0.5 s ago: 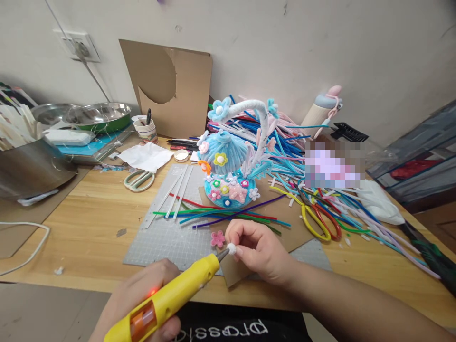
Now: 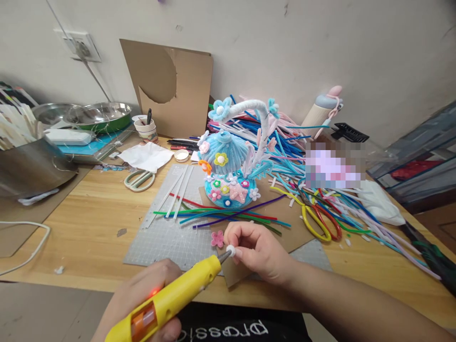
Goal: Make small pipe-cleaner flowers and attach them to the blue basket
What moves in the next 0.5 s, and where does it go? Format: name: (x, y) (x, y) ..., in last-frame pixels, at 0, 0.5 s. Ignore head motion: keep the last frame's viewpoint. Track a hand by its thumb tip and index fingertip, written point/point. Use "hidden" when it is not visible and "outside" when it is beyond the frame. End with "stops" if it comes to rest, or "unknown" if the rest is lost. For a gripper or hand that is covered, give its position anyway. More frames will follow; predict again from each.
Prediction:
small white pom-pom: (231, 251) (239, 232)
right hand: (226, 254)/(235, 253) (237, 236)/(242, 240)

